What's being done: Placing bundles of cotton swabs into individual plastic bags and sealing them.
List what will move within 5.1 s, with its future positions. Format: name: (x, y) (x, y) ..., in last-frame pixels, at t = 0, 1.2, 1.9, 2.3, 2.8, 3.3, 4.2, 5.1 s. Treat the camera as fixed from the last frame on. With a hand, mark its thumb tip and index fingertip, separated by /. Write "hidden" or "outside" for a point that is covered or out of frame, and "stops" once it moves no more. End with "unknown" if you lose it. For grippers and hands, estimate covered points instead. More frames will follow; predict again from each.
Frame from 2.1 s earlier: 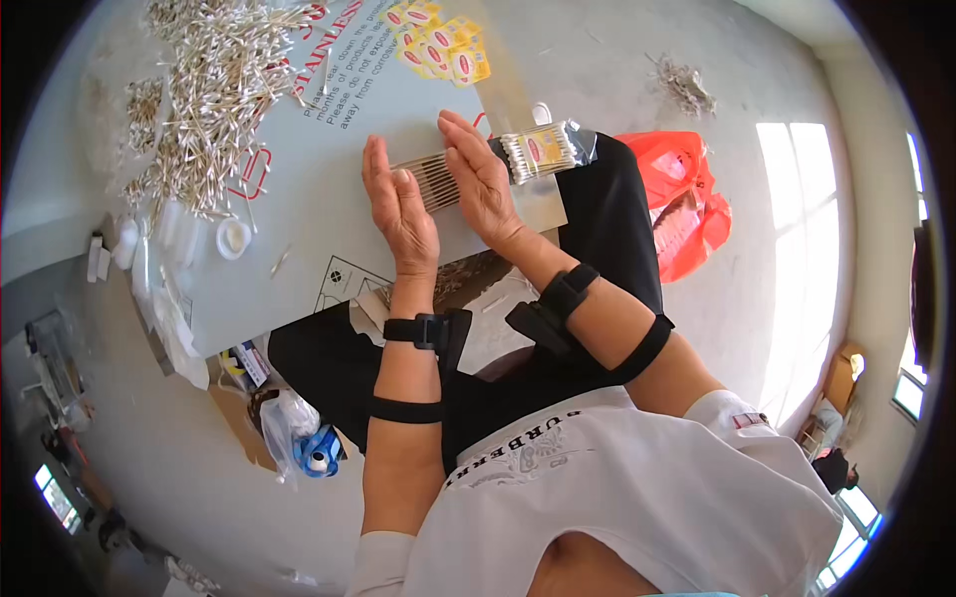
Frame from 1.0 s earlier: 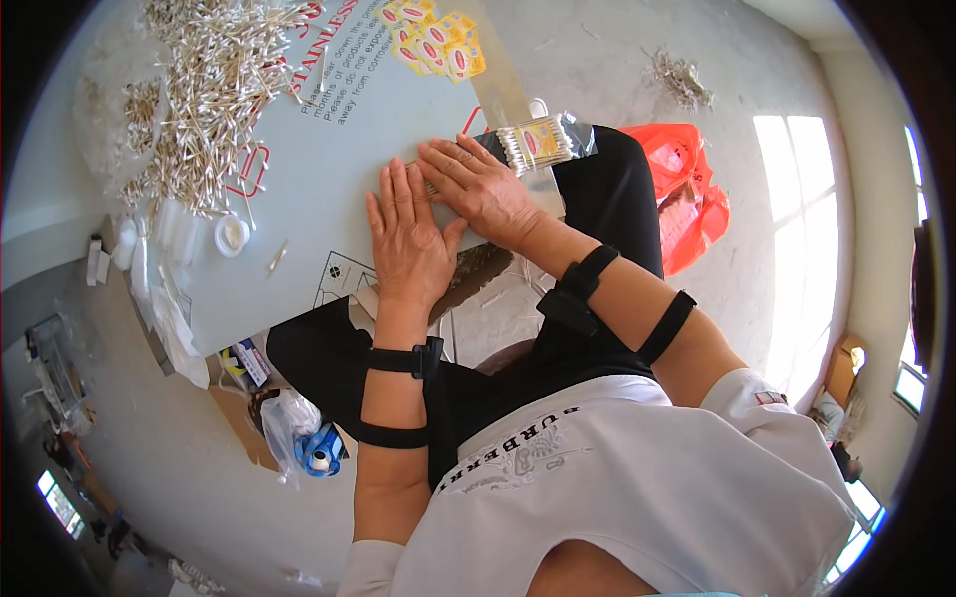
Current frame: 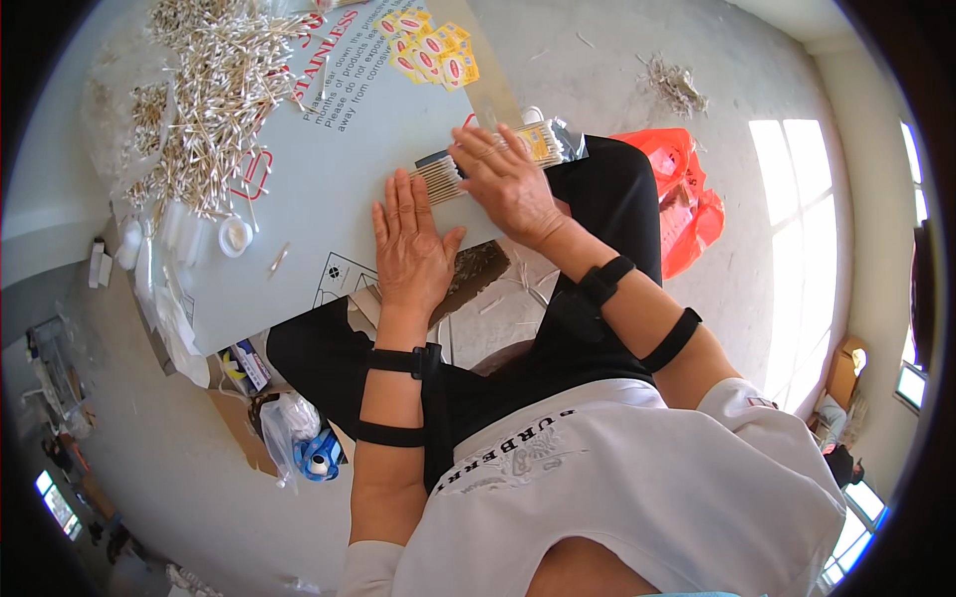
bundle of wooden cotton swabs: (439, 181) hidden hidden hidden (479, 162) (486, 159) (500, 161) hidden
clear swab bag with yellow label: (538, 145) (517, 152) (520, 151) (520, 152) (519, 153) (519, 155) (527, 150) (526, 150)
right hand: (461, 192)/(445, 156) (523, 164)/(515, 125) (563, 110)/(536, 114) (546, 117)/(518, 123) (543, 120)/(514, 126) (544, 120)/(515, 128) (553, 120)/(510, 129) (545, 122)/(510, 133)

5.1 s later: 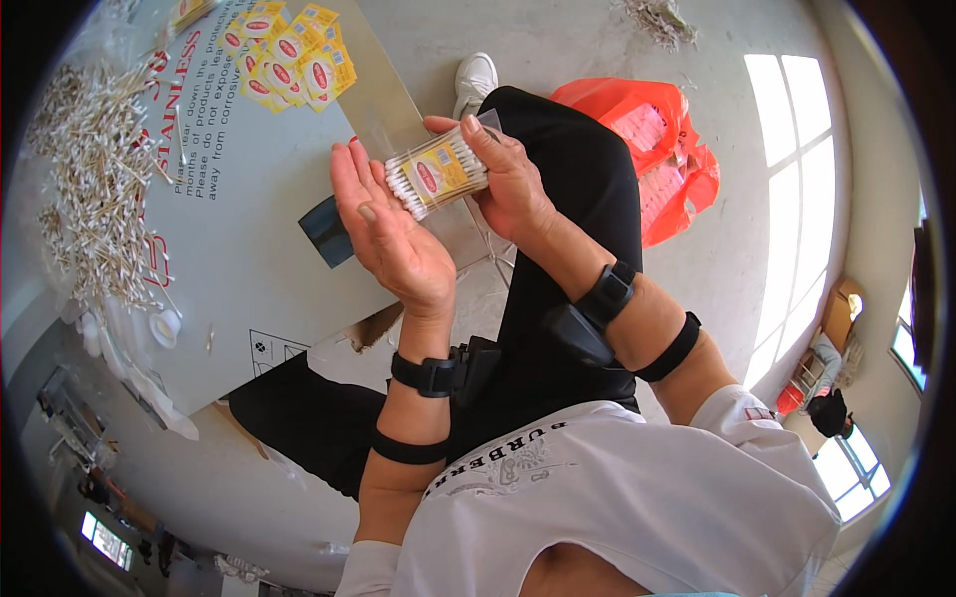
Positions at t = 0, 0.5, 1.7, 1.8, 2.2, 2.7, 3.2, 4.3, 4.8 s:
clear swab bag with yellow label: (438, 170) (440, 168) (456, 157) (459, 154) (458, 156) (493, 136) (508, 130) (439, 168) (440, 169)
dark blue flat strip: (329, 230) (329, 230) (344, 222) (342, 220) (343, 221) (367, 199) (392, 186) (341, 221) (341, 221)
left hand: (356, 208)/(339, 149) (385, 198)/(341, 139) (514, 224)/(436, 144) (512, 216)/(433, 138) (489, 204)/(433, 135) (436, 234)/(379, 192) (511, 236)/(432, 168) (386, 202)/(355, 135) (381, 197)/(355, 135)
right hand: (469, 112)/(427, 126) (472, 124)/(488, 76) (516, 115)/(476, 110) (519, 119)/(474, 111) (477, 115)/(458, 113) (507, 82)/(522, 83) (516, 86)/(510, 109) (460, 196)/(421, 140) (459, 195)/(420, 145)

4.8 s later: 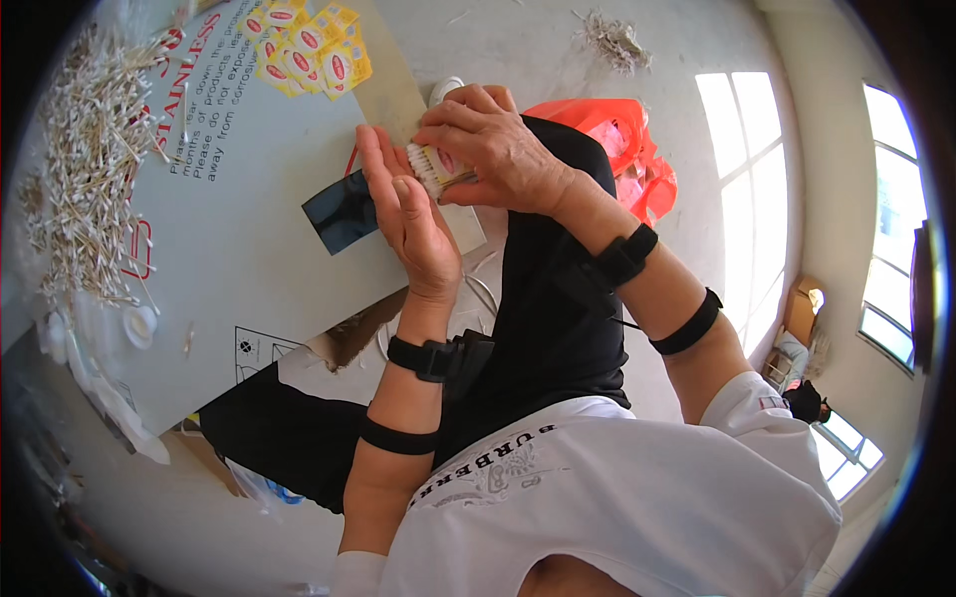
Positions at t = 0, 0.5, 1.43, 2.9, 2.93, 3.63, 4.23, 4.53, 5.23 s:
left hand: (398, 175)/(362, 128) (401, 178)/(362, 132) (412, 205)/(379, 155) (417, 186)/(423, 149) (416, 186)/(423, 150) (396, 154)/(366, 111) stops
right hand: (451, 194)/(421, 142) (443, 195)/(411, 141) (437, 201)/(411, 144) (473, 140)/(455, 160) (477, 136)/(457, 158) (469, 141)/(461, 150) (465, 133)/(456, 144) (465, 140)/(457, 151) (461, 121)/(441, 137)

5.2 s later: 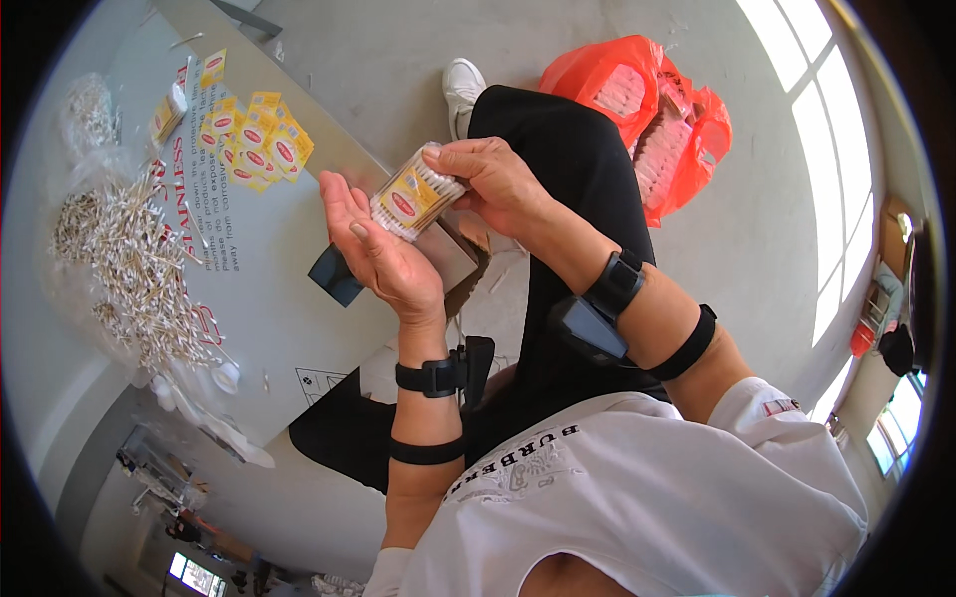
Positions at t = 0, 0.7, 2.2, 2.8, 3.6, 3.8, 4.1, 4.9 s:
clear swab bag with yellow label: (414, 196) (414, 195) (415, 200) (410, 205) (413, 204) (411, 208) (417, 198) (453, 156)
left hand: (349, 227)/(327, 178) (341, 229)/(328, 178) (338, 272)/(349, 223) (316, 253)/(353, 215) (334, 239)/(366, 210) (333, 226)/(370, 198) (367, 214)/(376, 199) (420, 190)/(396, 167)
right hand: (425, 143)/(418, 161) (466, 200)/(419, 128) (439, 222)/(389, 184) (447, 224)/(385, 185) (446, 227)/(385, 187) (444, 227)/(384, 188) (433, 223)/(396, 183) (441, 118)/(454, 117)

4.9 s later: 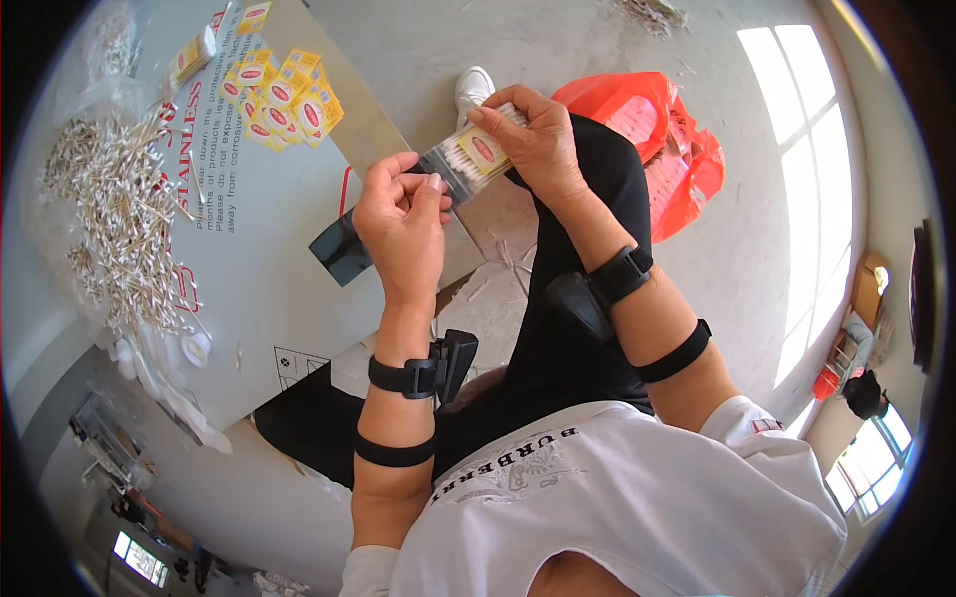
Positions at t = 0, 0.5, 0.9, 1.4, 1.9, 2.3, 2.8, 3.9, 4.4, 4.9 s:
clear swab bag with yellow label: (474, 154) (482, 205) (432, 264) (386, 272) (363, 276) (369, 273) (369, 271) (383, 275) (370, 275) (377, 266)
left hand: (437, 181)/(416, 155) (464, 225)/(477, 188) (410, 289)/(409, 286) (361, 274)/(356, 281) (361, 285)/(356, 287) (358, 277)/(352, 277) (358, 275)/(347, 275) (400, 265)/(383, 254) (355, 274)/(351, 279) (353, 270)/(353, 271)
right hand: (468, 116)/(478, 118) (436, 154)/(437, 173) (375, 245)/(392, 258) (400, 284)/(368, 261) (391, 280)/(372, 286) (387, 271)/(380, 269) (384, 263)/(384, 258) (392, 271)/(395, 265) (389, 273)/(392, 266) (395, 249)/(398, 246)

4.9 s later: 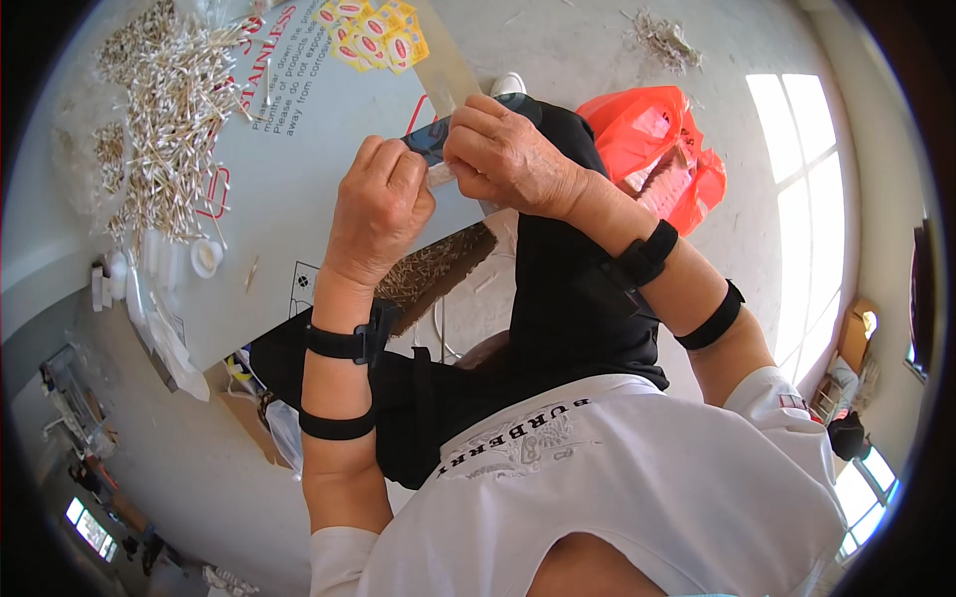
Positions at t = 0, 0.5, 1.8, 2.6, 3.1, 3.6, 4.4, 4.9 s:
clear swab bag with yellow label: (439, 175) (441, 179) (440, 185) (438, 182) (422, 183) (423, 194) (451, 203) (437, 192)
left hand: (412, 178)/(417, 171) (416, 182)/(419, 177) (436, 188)/(432, 176) (425, 188)/(424, 176) (417, 195)/(388, 164) (438, 210)/(420, 185) (439, 211)/(430, 206) (426, 205)/(424, 190)
right hand: (457, 165)/(465, 157) (457, 180)/(442, 157) (467, 192)/(450, 170) (459, 192)/(456, 177) (447, 187)/(459, 152) (438, 202)/(434, 181) (461, 211)/(460, 187) (451, 194)/(448, 175)

